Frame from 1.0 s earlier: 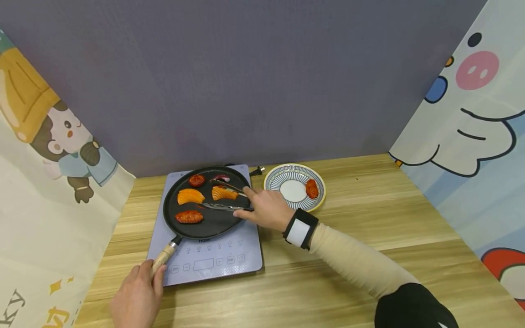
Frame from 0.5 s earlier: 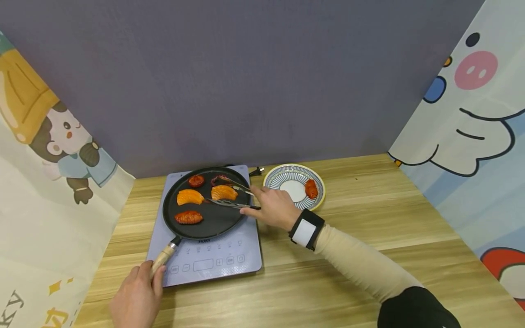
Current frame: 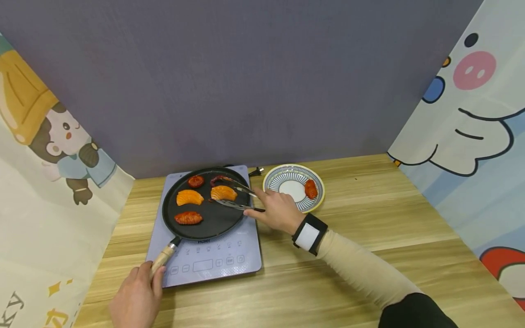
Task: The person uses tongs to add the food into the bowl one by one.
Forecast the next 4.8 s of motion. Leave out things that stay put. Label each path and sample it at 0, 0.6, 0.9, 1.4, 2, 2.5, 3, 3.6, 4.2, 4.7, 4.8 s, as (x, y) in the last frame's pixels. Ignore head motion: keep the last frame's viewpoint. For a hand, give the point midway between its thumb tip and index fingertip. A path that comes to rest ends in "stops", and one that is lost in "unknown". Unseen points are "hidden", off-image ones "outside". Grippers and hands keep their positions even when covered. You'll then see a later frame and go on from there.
metal tongs: (242, 197) (244, 197) (248, 197) (257, 194) (268, 193) (275, 193) (282, 194) (293, 195) (305, 197) (312, 196) (313, 196)
right hand: (250, 202) (253, 203) (256, 201) (267, 200) (279, 199) (287, 200) (293, 201) (304, 202) (316, 203) (323, 202) (324, 202)

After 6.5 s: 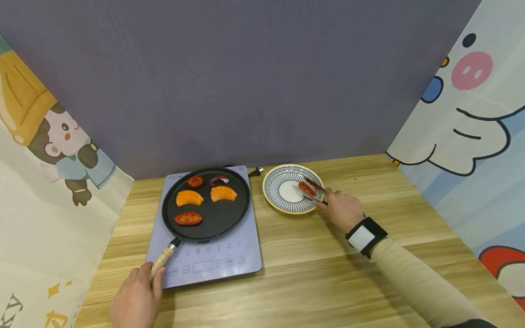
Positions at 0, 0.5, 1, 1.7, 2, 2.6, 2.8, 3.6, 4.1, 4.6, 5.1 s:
metal tongs: (313, 191) (312, 193) (311, 193) (307, 194) (307, 194) (306, 194) (306, 194) (303, 193) (299, 192) (295, 192) (288, 191)
red glazed chicken wing: (307, 189) (304, 188) (301, 188) (297, 188) (297, 188) (296, 188) (295, 188) (293, 186) (286, 184) (280, 183) (272, 183)
right hand: (326, 201) (323, 203) (323, 203) (319, 205) (319, 206) (320, 206) (319, 206) (318, 205) (313, 199) (308, 198) (302, 197)

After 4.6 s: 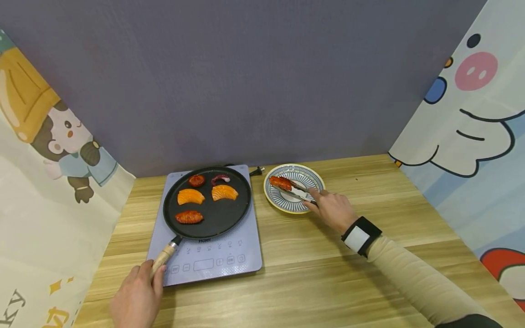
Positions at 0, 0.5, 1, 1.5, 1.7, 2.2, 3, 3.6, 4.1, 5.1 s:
metal tongs: (296, 191) (289, 190) (279, 191) (271, 194) (266, 196) (254, 202) (244, 206) stops
red glazed chicken wing: (281, 183) (273, 182) (263, 183) (254, 187) (249, 190) (236, 197) (224, 203) (223, 207) stops
right hand: (309, 198) (303, 197) (294, 198) (286, 201) (281, 202) (269, 206) (257, 212) (254, 212) stops

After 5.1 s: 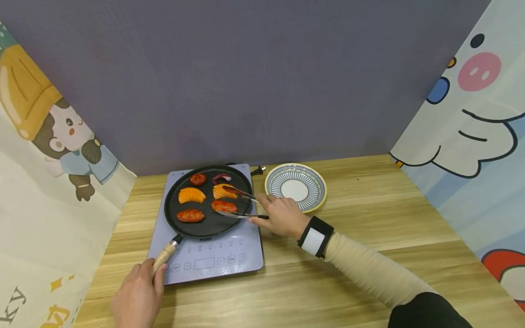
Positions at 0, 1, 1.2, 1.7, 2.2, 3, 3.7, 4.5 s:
metal tongs: (245, 205) (259, 200) (265, 199) (274, 197) (281, 197) (295, 197) (308, 199) (316, 200)
right hand: (255, 209) (271, 206) (275, 206) (286, 204) (295, 204) (308, 206) (320, 206) (330, 208)

